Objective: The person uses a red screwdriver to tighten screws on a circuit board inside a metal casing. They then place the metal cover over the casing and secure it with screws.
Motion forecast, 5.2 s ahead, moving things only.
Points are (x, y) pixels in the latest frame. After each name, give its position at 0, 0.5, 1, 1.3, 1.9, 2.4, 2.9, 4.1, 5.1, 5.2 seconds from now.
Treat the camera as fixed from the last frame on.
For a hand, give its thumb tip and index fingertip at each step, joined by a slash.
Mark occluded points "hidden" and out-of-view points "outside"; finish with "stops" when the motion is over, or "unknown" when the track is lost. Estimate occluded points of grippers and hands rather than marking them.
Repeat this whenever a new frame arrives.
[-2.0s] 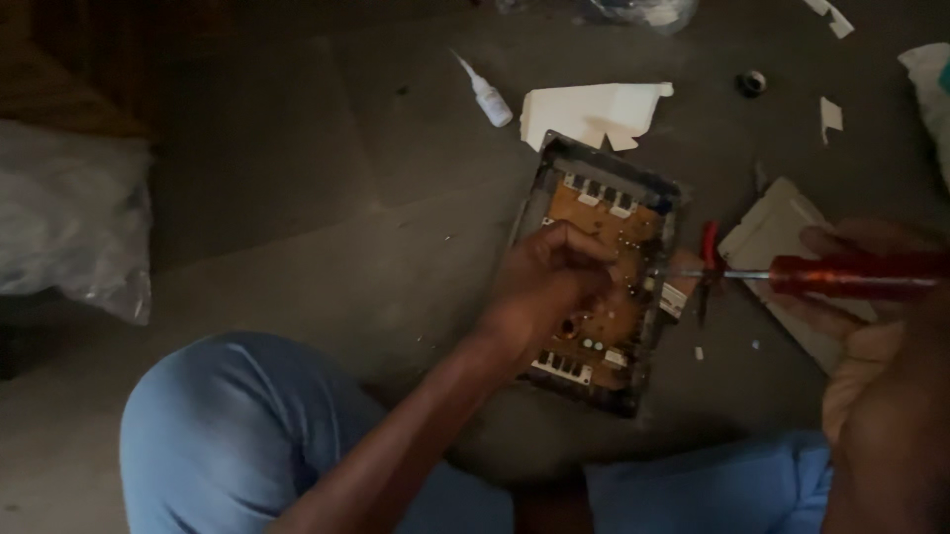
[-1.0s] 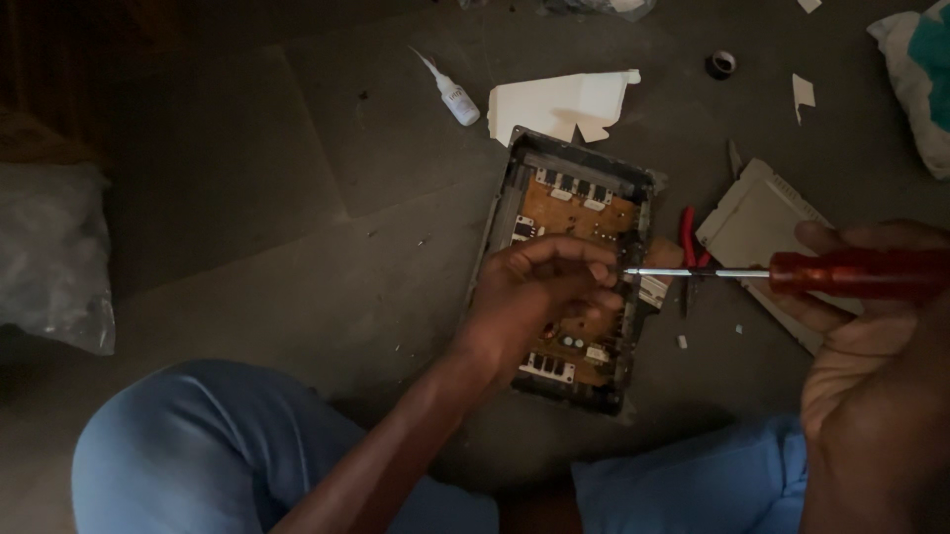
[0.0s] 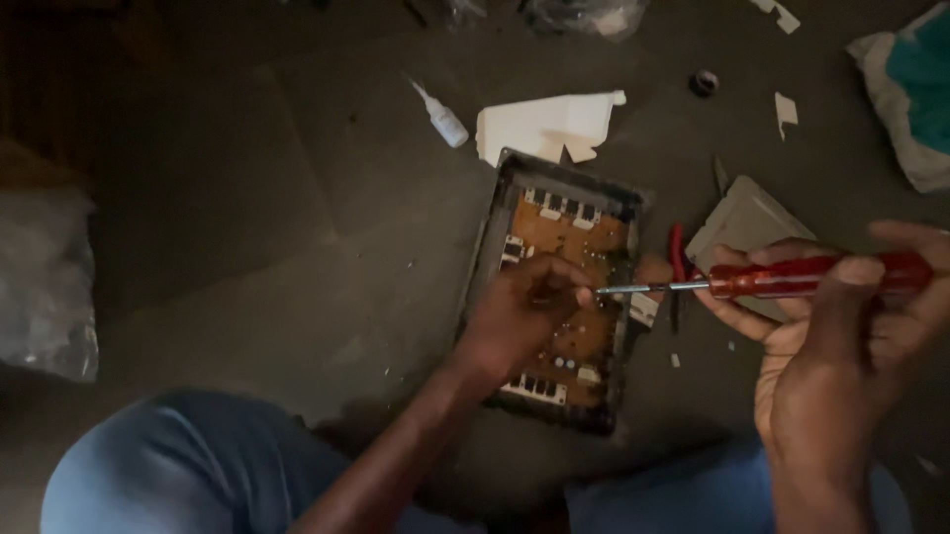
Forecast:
red-handled screwdriver: (764, 280) (690, 149) (637, 162) (633, 166) (626, 155) (630, 147) (611, 141) (617, 147) stops
small metal screw: (594, 291) (586, 193) hidden hidden hidden hidden hidden hidden hidden hidden
left hand: (589, 296)/(590, 288) (577, 204)/(585, 188) (556, 218)/(582, 200) (550, 217)/(569, 202) (552, 219)/(563, 203) (548, 188)/(560, 171) (489, 181)/(503, 170) (504, 161)/(513, 159) (529, 180)/(522, 172) (531, 185)/(524, 179)
right hand: (857, 248)/(867, 218) (718, 127)/(737, 111) (651, 139)/(671, 117) (646, 148)/(668, 123) (633, 133)/(655, 110) (592, 144)/(644, 93) (586, 155)/(615, 97) (592, 160)/(626, 96) (591, 146)/(636, 112) (578, 155)/(623, 102)

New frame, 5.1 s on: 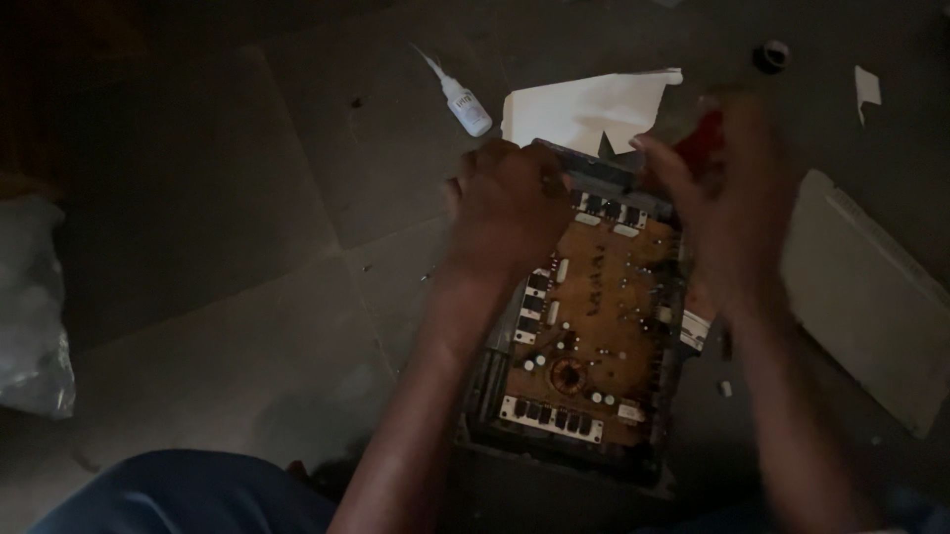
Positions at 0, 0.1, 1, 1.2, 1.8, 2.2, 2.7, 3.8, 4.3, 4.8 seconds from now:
red-handled screwdriver: (689, 151) (688, 147) (733, 137) (722, 138) (761, 302) (723, 330) (731, 334) (889, 469) (850, 442) (811, 404)
left hand: (566, 182)/(557, 171) (569, 188)/(559, 178) (473, 80)/(530, 86) (405, 80)/(496, 61) (440, 156)/(426, 150) (376, 252)/(362, 242) (422, 240)/(424, 236) (566, 429)/(564, 407) (583, 442)/(582, 414) (574, 452)/(579, 425)
right hand: (646, 143)/(706, 101) (630, 155)/(695, 90) (691, 122)/(732, 102) (700, 134)/(746, 115) (742, 293)/(755, 286) (733, 305)/(759, 300) (744, 314)/(771, 315) outside outside/(884, 414) (924, 411)/outside

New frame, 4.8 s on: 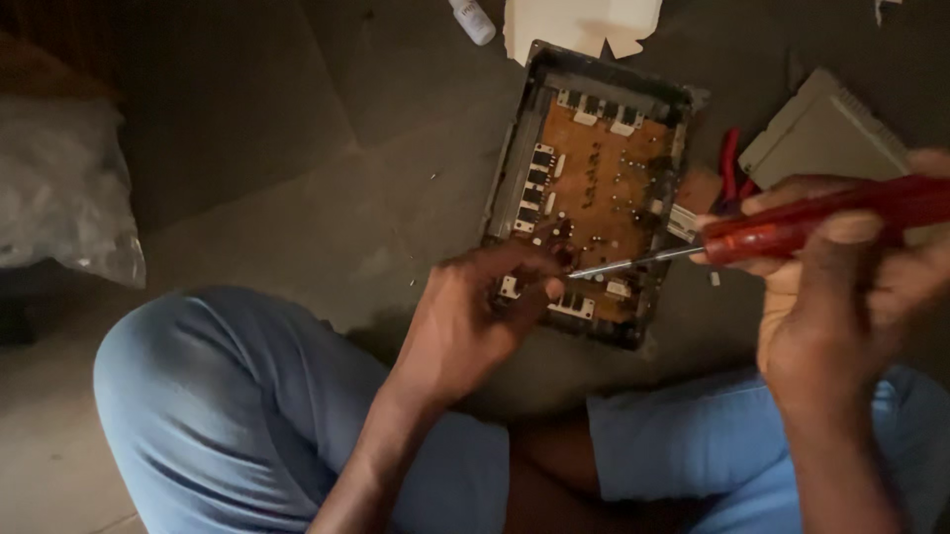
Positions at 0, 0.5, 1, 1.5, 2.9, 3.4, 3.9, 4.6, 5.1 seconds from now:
red-handled screwdriver: (757, 234) (649, 265) (613, 276) (613, 283) (590, 275) (591, 293) (585, 290) (600, 287) (607, 291)
left hand: (553, 286)/(558, 268) (528, 287)/(546, 277) (529, 282)/(545, 272) (526, 283)/(532, 279) (532, 257)/(528, 250) (533, 252)/(523, 241) (529, 250)/(536, 234) (537, 254)/(541, 232) (539, 256)/(534, 245)
right hand: (844, 219)/(893, 172) (636, 255)/(686, 223) (594, 287)/(622, 244) (594, 291)/(630, 252) (576, 296)/(592, 243) (539, 268)/(589, 223) (569, 310)/(578, 259) (571, 292)/(586, 229) (580, 308)/(608, 222)

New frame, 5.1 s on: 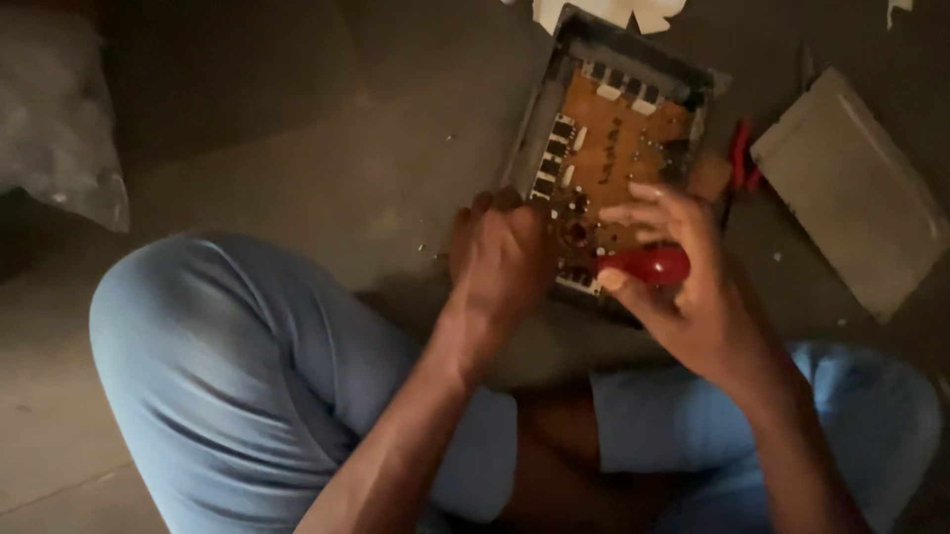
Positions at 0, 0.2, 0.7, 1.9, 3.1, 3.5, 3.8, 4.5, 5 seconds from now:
red-handled screwdriver: (638, 266) (633, 260) (634, 250) (642, 254) (712, 284) (711, 294) stops
black-handled paintbrush: (702, 193) (702, 193) (702, 193) (702, 193) (702, 193) (692, 206) (701, 211) (680, 216) (680, 216)
left hand: (552, 230)/(548, 219) (546, 223)/(537, 218) (544, 221)/(539, 218) (518, 220)/(511, 215) (474, 227)/(467, 239) (472, 222)/(464, 243) (476, 218)/(464, 243) (470, 220)/(457, 242) (478, 228)/(459, 245)
right hand: (604, 283)/(641, 197) (585, 262)/(636, 188) (590, 267)/(645, 216) (613, 266)/(632, 226) (696, 260)/(691, 243) (666, 226)/(691, 221) (687, 225)/(720, 208) (760, 253)/(841, 192) (776, 221)/(826, 194)

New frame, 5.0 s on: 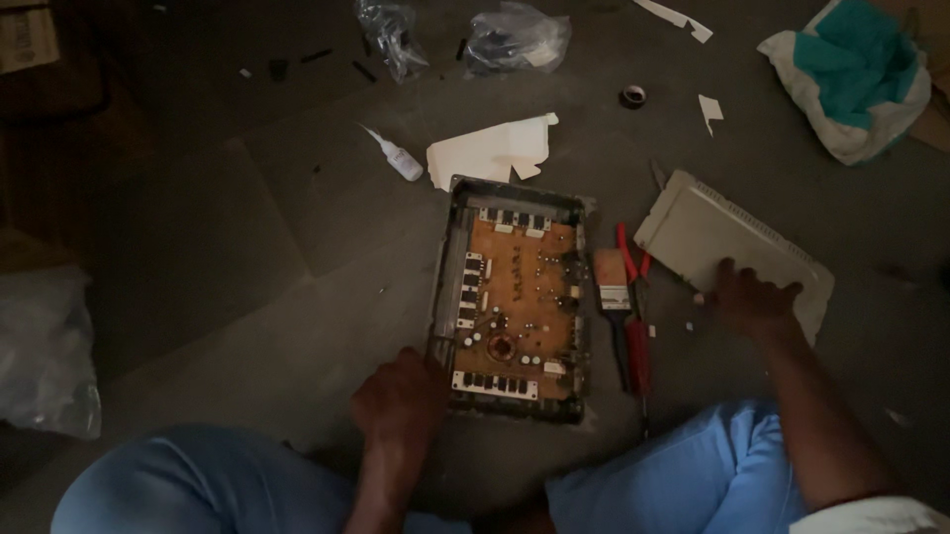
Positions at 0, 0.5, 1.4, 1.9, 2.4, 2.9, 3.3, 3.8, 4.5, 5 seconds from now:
grey metal cover: (733, 255) (784, 233) (565, 289) (536, 303) (508, 288) (516, 285) stops
left hand: (427, 359)/(413, 378) (428, 352)/(417, 376) (460, 318)/(457, 323) (451, 337)/(455, 320) (436, 321)/(444, 312) (448, 319)/(453, 312) (449, 321)/(449, 319) (445, 319)/(445, 307) (445, 320)/(448, 311) (454, 320)/(457, 312)
right hand: (695, 292)/(727, 260) (796, 228)/(804, 229) (651, 263)/(646, 258) (607, 288)/(604, 283) (585, 289)/(573, 280) (596, 284)/(584, 277) (593, 280)/(582, 281) (600, 272)/(593, 268) (582, 283)/(573, 279) (596, 282)/(582, 276)

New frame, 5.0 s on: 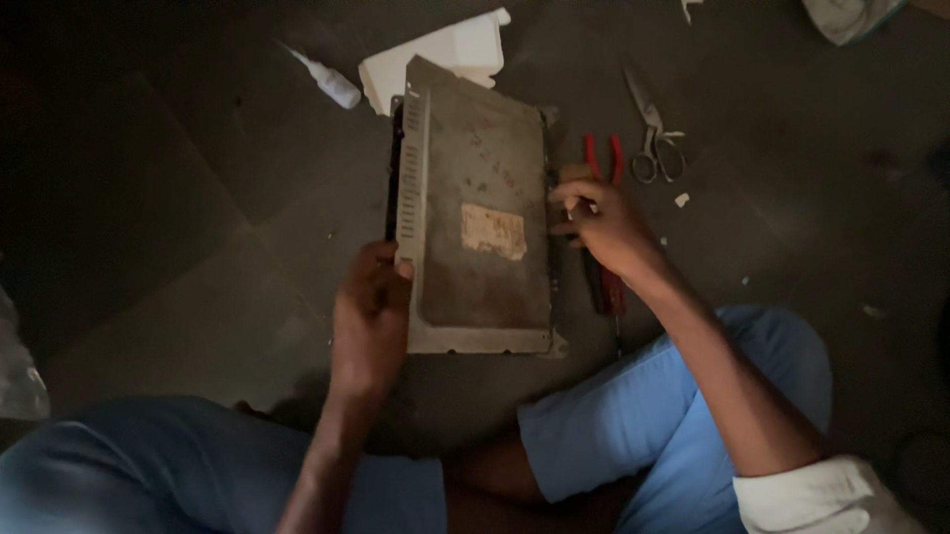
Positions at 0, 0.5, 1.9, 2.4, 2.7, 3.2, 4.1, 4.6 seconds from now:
red-handled screwdriver: (615, 297) (615, 297) (615, 297) (615, 297) (607, 277) (627, 208) (392, 124) (379, 140)
grey metal cover: (477, 215) (472, 223) (470, 232) (479, 229) (479, 231) (467, 236) stops
small metal screw: (330, 233) (330, 233) (330, 233) (330, 233) (330, 233) (360, 212) (427, 166) (446, 177)
left hand: (407, 261)/(411, 252) (394, 276)/(389, 254) (438, 309)/(403, 253) (435, 310)/(408, 257) (440, 294)/(406, 255) (335, 229)/(333, 209) (418, 170)/(429, 165) (442, 175)/(449, 167)
right hand: (564, 204)/(550, 198) (581, 190)/(582, 185) (613, 232)/(632, 238) (613, 240)/(623, 239) (606, 257)/(597, 222) (649, 180)/(654, 165) (639, 84)/(707, 38) (629, 108)/(675, 62)

